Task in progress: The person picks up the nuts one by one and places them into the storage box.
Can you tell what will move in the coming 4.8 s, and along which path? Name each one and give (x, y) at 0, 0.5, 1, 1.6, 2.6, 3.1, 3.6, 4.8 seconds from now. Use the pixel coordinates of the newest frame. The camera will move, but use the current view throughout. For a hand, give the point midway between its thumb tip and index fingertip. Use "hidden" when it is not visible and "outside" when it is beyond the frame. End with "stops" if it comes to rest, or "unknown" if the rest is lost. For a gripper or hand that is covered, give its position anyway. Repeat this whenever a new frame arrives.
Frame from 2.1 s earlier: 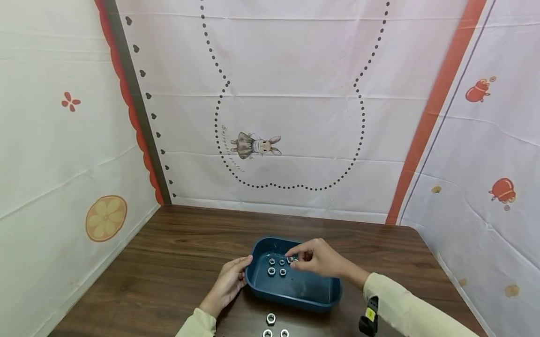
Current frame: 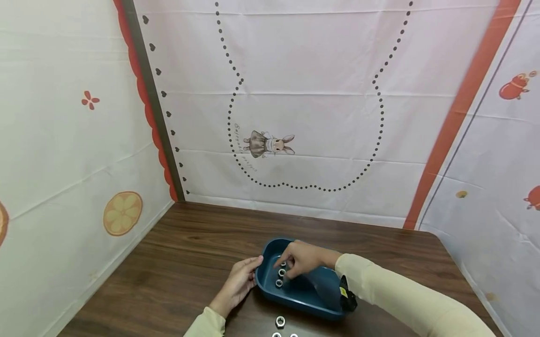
silver hex nut: (294, 336) (294, 336) (294, 336) (294, 336) outside outside (311, 323) (302, 254)
right hand: (275, 273) (294, 283) (300, 336) outside outside outside (308, 326) (299, 258)

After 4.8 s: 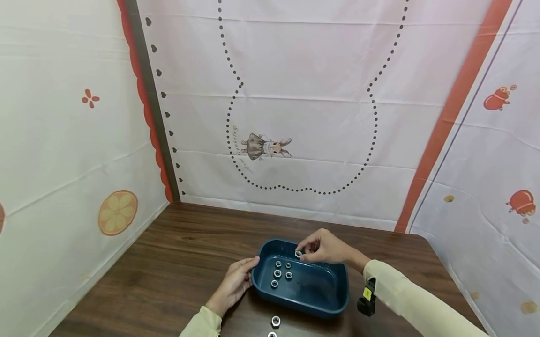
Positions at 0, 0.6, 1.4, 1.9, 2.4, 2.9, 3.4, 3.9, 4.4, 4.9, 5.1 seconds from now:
silver hex nut: (299, 254) (286, 269) (285, 284) stops
silver hex nut: (273, 335) (273, 335) (273, 335) (273, 335) (273, 335) (273, 335) (273, 335) outside outside (282, 326) (294, 305)
right hand: (295, 257) (284, 272) (283, 286) (281, 269) (287, 296) (274, 335) outside outside outside (274, 331) (286, 309)

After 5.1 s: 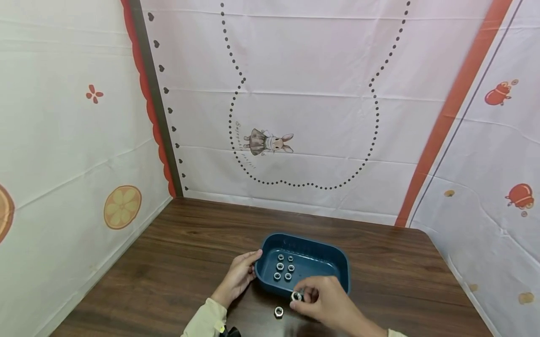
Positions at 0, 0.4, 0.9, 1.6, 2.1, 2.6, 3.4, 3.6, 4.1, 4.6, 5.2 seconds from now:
silver hex nut: (297, 297) (313, 271) (310, 266) (301, 272) stops
silver hex nut: (278, 313) (278, 313) (278, 313) (278, 313) (278, 313) (278, 313) (278, 313) (278, 313) (279, 314) (279, 316) (287, 323)
right hand: (289, 301) (306, 275) (303, 271) (294, 277) (293, 280) (293, 276) (276, 314) (273, 319) (272, 320) (271, 324) (282, 330)

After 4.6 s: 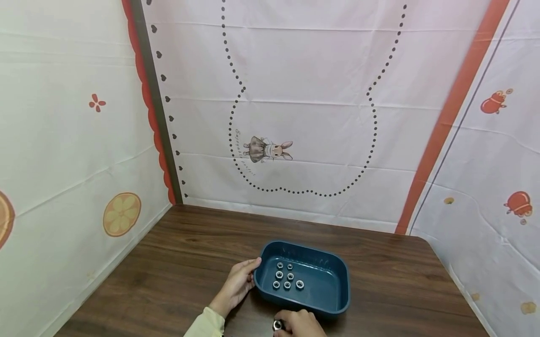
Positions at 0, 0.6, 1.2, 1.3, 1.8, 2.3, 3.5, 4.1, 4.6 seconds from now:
silver hex nut: (278, 325) (285, 332) (305, 308) (307, 300) (313, 270) (304, 264) (299, 269) stops
right hand: (270, 333) outside (296, 312) (299, 303) (304, 273) (298, 267) (292, 274) (292, 272) (302, 269)

